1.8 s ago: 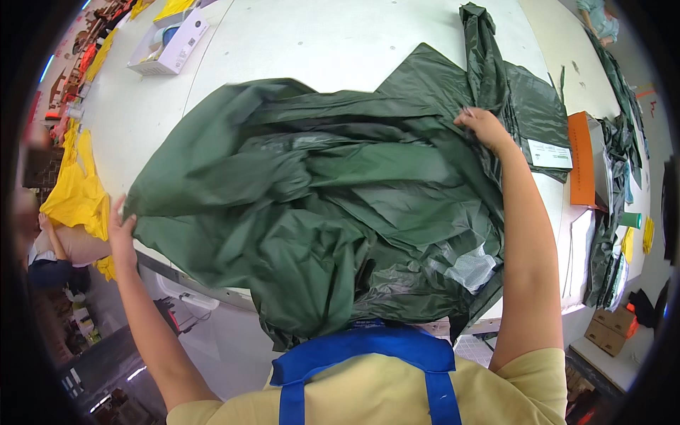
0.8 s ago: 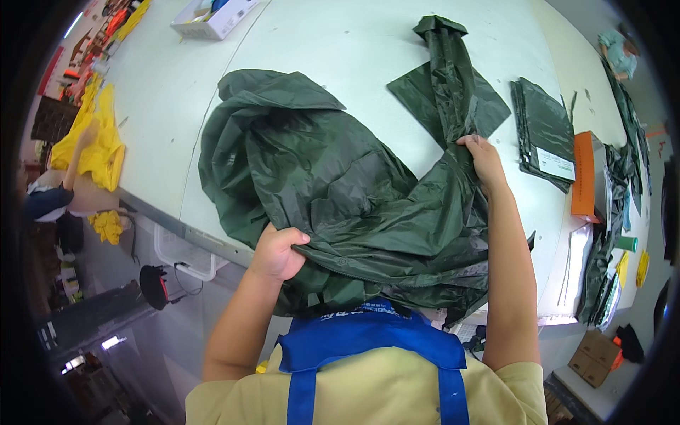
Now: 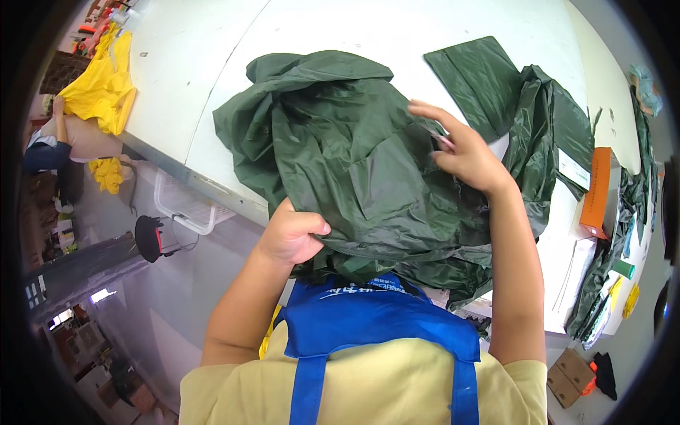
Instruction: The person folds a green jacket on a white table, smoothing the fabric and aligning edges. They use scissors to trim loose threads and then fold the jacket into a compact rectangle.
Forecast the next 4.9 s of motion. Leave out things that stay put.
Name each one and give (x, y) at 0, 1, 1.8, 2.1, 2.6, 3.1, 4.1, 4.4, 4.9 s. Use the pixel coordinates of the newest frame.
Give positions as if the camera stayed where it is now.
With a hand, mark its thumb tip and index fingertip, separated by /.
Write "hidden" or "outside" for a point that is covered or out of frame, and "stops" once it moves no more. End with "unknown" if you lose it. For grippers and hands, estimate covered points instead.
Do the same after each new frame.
dark green rain jacket: (367, 181) (386, 166) (391, 168) (398, 163) (397, 163) (399, 162) (398, 168) (394, 175) (397, 174)
small thread snips: (441, 138) (456, 251) (470, 196) (466, 193) (466, 193) (469, 196) (417, 243) (402, 256) (447, 243)
left hand: (321, 233)/(345, 180) (290, 192)/(263, 151) (405, 211)/(423, 204) (411, 216)/(423, 207) (413, 220)/(425, 212) (413, 222)/(424, 213) (409, 213)/(419, 189) (441, 156)/(421, 102) (412, 170)/(425, 138)
right hand: (441, 158)/(412, 115) (447, 225)/(448, 209) (459, 204)/(471, 193) (452, 201)/(466, 188) (452, 200)/(465, 190) (458, 206)/(466, 192) (520, 120)/(516, 109) (420, 253)/(410, 238) (501, 194)/(490, 202)

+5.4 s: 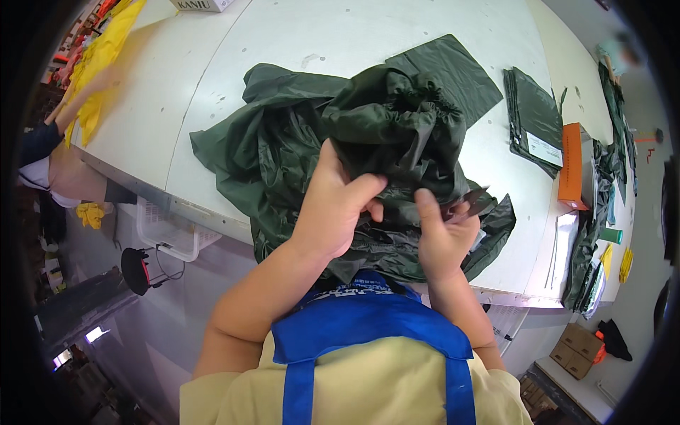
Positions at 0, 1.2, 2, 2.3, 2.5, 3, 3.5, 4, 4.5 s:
dark green rain jacket: (351, 165) (361, 164) (361, 163) (364, 164) (361, 163) (360, 165) (365, 164) (364, 164) (371, 166)
small thread snips: (474, 203) (491, 210) (491, 208) (451, 209) (447, 210) (442, 187) (432, 238) (472, 233) (448, 215)
left hand: (378, 172)/(369, 140) (383, 170)/(385, 142) (387, 170)/(387, 142) (395, 174)/(395, 143) (402, 182)/(394, 143) (406, 198)/(393, 145) (410, 192)/(394, 154) (396, 183)/(394, 154) (402, 185)/(404, 157)
right hand: (420, 191)/(430, 176) (445, 211)/(450, 210) (467, 230)/(476, 187) (441, 222)/(460, 189) (434, 223)/(454, 196) (435, 190)/(428, 167) (434, 219)/(437, 201) (446, 253)/(463, 188) (429, 233)/(454, 196)

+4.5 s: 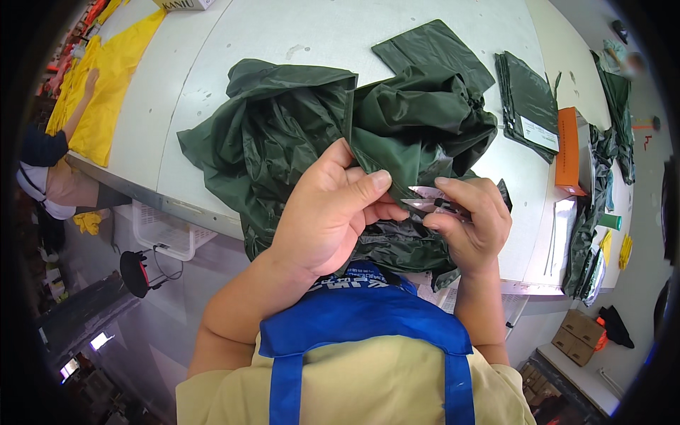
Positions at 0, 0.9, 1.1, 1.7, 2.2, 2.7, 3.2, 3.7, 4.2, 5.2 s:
dark green rain jacket: (351, 154) (350, 153) (351, 153) (351, 151) (345, 162) (341, 169) (358, 160) (369, 156) (400, 157) (417, 159)
small thread snips: (436, 203) (440, 207) (436, 206) (499, 188) (505, 181) (509, 175) (512, 186) (513, 190) (552, 193) (556, 251)
left hand: (383, 172)/(386, 143) (368, 166)/(384, 153) (367, 165)/(383, 149) (370, 172)/(384, 157) (372, 191)/(398, 179) (326, 160)/(319, 130) (187, 52)/(202, 41) (441, 229)/(445, 176) (456, 186)/(460, 180) (450, 264)/(456, 260)
right hand: (416, 223)/(441, 182) (420, 234)/(442, 188) (417, 230)/(438, 185) (499, 214)/(488, 169) (467, 154)/(445, 142) (444, 171)/(471, 186) (446, 181)/(436, 181) (502, 194)/(500, 198) (541, 195)/(538, 197) (540, 233)/(538, 244)

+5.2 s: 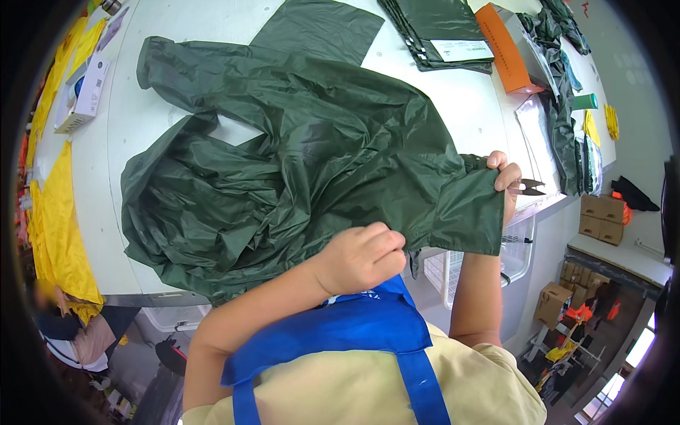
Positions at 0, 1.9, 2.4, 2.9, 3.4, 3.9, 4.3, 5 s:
dark green rain jacket: (303, 170) (215, 226) (176, 264) (186, 260) (234, 200) (251, 177) (289, 154) (185, 238)
small thread snips: (525, 188) hidden (148, 234) (143, 178) hidden hidden hidden hidden
left hand: (394, 260)/(394, 256) (187, 238)/(186, 232) (167, 270)/(152, 271) (195, 270)/(193, 263) (154, 257)/(143, 238) (259, 226)/(214, 191) (67, 289)/(69, 287) (74, 302)/(66, 290)
right hand: (496, 174)/(498, 187) (319, 267)/(307, 265) (161, 261)/(160, 255) (158, 209)/(158, 204) unknown

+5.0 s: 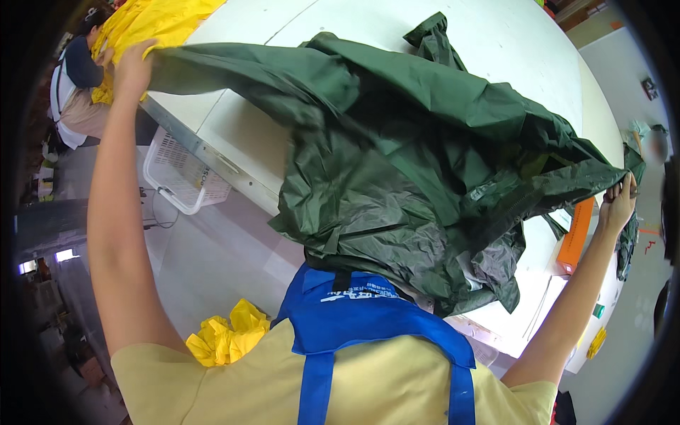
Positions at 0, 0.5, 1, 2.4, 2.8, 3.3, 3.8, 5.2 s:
dark green rain jacket: (414, 165) (401, 162) (376, 168) (377, 159) (390, 164) (411, 175) (433, 184) (416, 159)
small thread snips: hidden (604, 124) hidden hidden (429, 144) (437, 169) (456, 190) hidden
left hand: (148, 57)/(155, 40) (387, 177)/(399, 161) (394, 265)/(397, 262) (292, 114)/(288, 114) (363, 153)/(364, 148) (390, 184)/(394, 180) (399, 223)/(407, 215) outside
right hand: (628, 176)/(626, 171) (591, 110)/(585, 101) (402, 149)/(394, 142) (376, 200)/(375, 195) (403, 155)/(418, 141) (413, 180)/(430, 162) (430, 183)/(453, 170) (494, 240)/(501, 234)

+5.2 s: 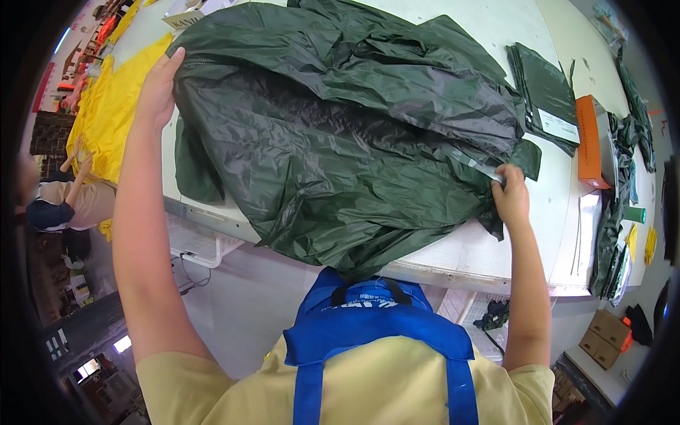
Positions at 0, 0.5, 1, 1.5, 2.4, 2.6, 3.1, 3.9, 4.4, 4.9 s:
dark green rain jacket: (345, 138) (370, 136) (351, 154) (333, 150) (315, 171) (328, 167) (382, 162) (379, 164) (379, 163) (390, 173)
left hand: (179, 48)/(194, 44) (214, 79)/(228, 68) (233, 160)/(238, 140) (234, 174)/(238, 153) (231, 147)/(215, 172) (187, 141)/(195, 153) (194, 161)/(195, 155) (439, 174)/(437, 172) (430, 180)/(427, 174) (337, 191)/(335, 184)
right hand: (491, 183)/(497, 172) (602, 235)/(606, 223) (474, 164)/(473, 164) (490, 115)/(493, 120) (311, 173)/(333, 169) (412, 170)/(428, 169) (531, 193)/(538, 205) (496, 168)/(498, 166) (497, 169)/(501, 168) (535, 154)/(536, 151)

